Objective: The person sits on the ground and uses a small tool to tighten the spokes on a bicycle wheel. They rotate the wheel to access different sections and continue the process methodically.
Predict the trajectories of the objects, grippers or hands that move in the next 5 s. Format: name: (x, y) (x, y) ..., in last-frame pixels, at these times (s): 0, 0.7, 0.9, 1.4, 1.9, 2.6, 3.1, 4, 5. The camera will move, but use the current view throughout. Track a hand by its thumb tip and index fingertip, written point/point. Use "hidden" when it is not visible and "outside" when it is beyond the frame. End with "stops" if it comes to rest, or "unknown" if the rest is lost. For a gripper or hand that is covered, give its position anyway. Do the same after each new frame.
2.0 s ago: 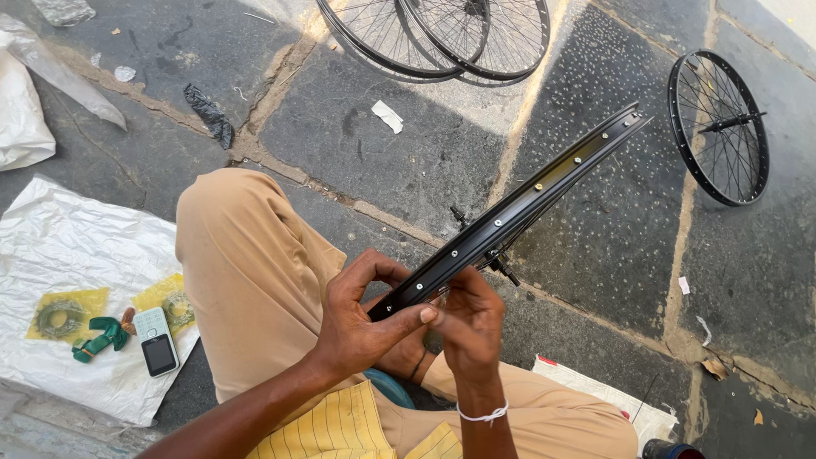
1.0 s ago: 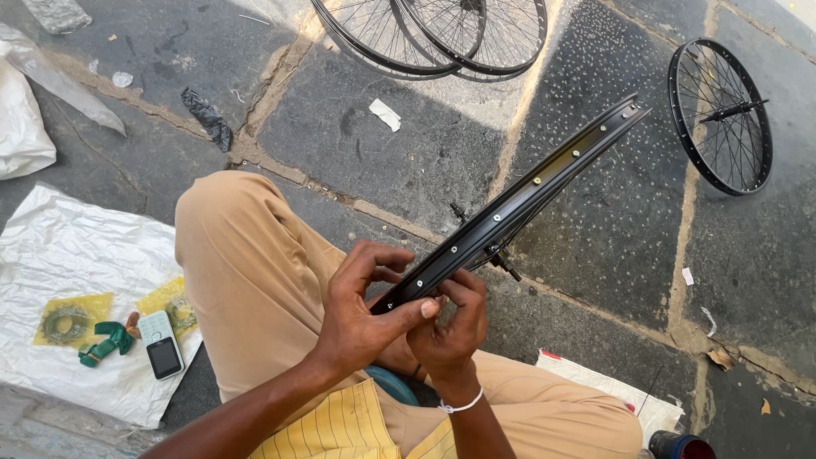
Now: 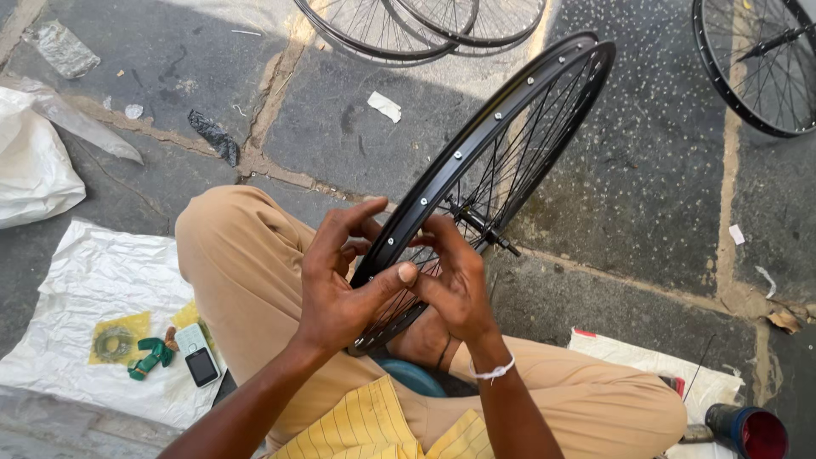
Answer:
black spoked bicycle wheel: (479, 198) (482, 198) (479, 207) (477, 211) (468, 210) (480, 209) (494, 203) (487, 196) (476, 196)
small metal spoke wrench: hidden hidden (433, 275) (441, 273) (455, 258) (475, 237) hidden hidden (455, 250)
left hand: (411, 271)/(385, 210) (418, 280)/(399, 229) (425, 284)/(408, 228) (426, 279)/(415, 228) (418, 280)/(409, 225) (443, 248)/(434, 207) (425, 292)/(408, 251) (441, 293)/(418, 240) (433, 267)/(421, 226)
right hand: (407, 268)/(408, 215) (420, 254)/(432, 231) (398, 267)/(429, 243) (410, 249)/(440, 239) (411, 258)/(430, 225) (457, 249)/(482, 228) (423, 284)/(416, 243) (420, 276)/(440, 262) (446, 261)/(462, 239)

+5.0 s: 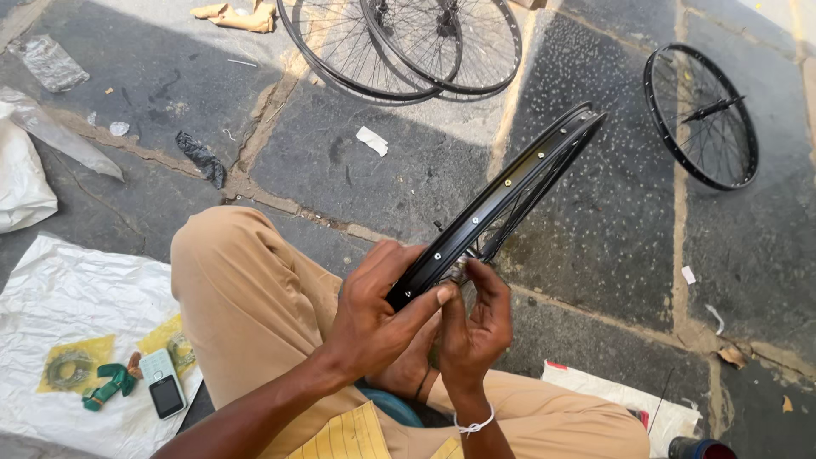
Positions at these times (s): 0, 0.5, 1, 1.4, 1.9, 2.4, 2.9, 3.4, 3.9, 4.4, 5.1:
black spoked bicycle wheel: (485, 223) (498, 225) (501, 231) (492, 232) (491, 222) (491, 226) (500, 226) (498, 232) (505, 225) (485, 222) (496, 234)
small metal spoke wrench: (458, 272) hidden hidden hidden (433, 291) (439, 293) (446, 295) (438, 291) (430, 288) (422, 284) hidden
left hand: (443, 287)/(433, 246) (419, 302)/(401, 267) (417, 303)/(400, 252) (423, 298)/(405, 255) (434, 308)/(416, 258) (435, 309)/(425, 258) (438, 311)/(422, 253) (432, 309)/(414, 243) (442, 307)/(422, 262) (416, 292)/(400, 259) (422, 318)/(417, 277)
right hand: (448, 282)/(465, 262) (420, 291)/(426, 270) (400, 282)/(416, 241) (417, 290)/(423, 251) (424, 287)/(441, 268) (413, 293)/(434, 284) (419, 281)/(450, 270) (422, 299)/(443, 267) (411, 290)/(433, 279) (422, 295)/(434, 263) (398, 304)/(425, 293)

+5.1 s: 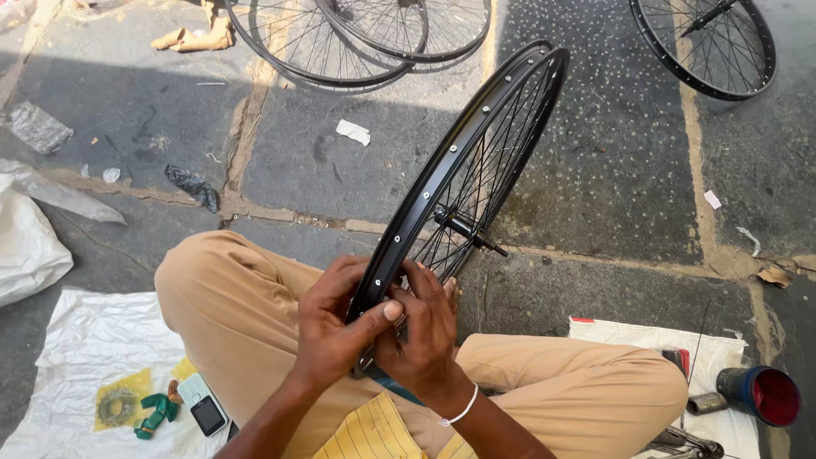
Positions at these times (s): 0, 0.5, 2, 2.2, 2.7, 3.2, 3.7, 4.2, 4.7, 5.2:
black spoked bicycle wheel: (459, 207) (461, 199) (440, 212) (439, 212) (445, 206) (454, 208) (453, 206) (452, 212) (455, 210) (458, 207)
small metal spoke wrench: hidden hidden hidden (413, 250) (414, 263) (416, 277) (417, 290) (409, 282) (401, 274) hidden
left hand: (399, 304)/(391, 265) (404, 295)/(388, 244) (397, 266)/(380, 218) (391, 268)/(380, 228) (372, 289)/(353, 255) (390, 299)/(378, 252) (404, 287)/(379, 243) (403, 299)/(371, 235) (395, 300)/(374, 243) (398, 300)/(383, 254)
right hand: (377, 295)/(399, 279) (396, 277)/(422, 262) (395, 274)/(396, 251) (405, 269)/(418, 244) (378, 284)/(373, 254) (373, 276)/(401, 253) (385, 275)/(411, 265) (394, 275)/(402, 251) (398, 286)/(403, 246) (384, 285)/(401, 266)

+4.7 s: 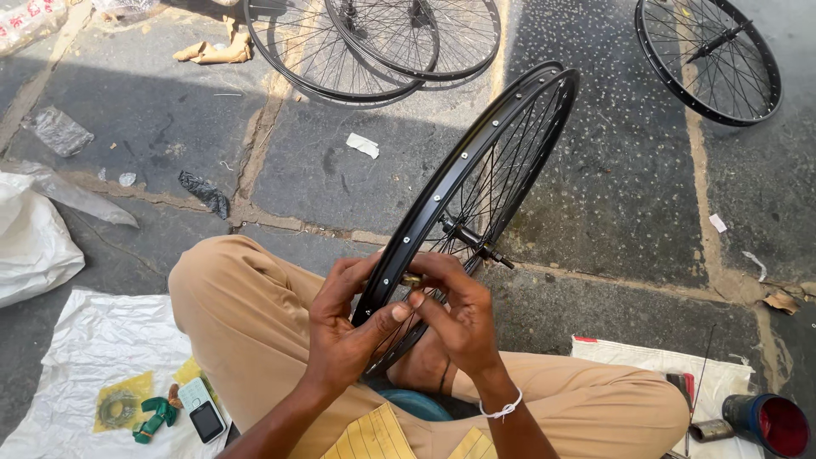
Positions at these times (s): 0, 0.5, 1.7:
left hand: (406, 303)/(386, 248) (409, 303)/(394, 259) (417, 306)/(398, 259)
right hand: (409, 291)/(414, 252) (396, 290)/(412, 270) (403, 280)/(430, 268)

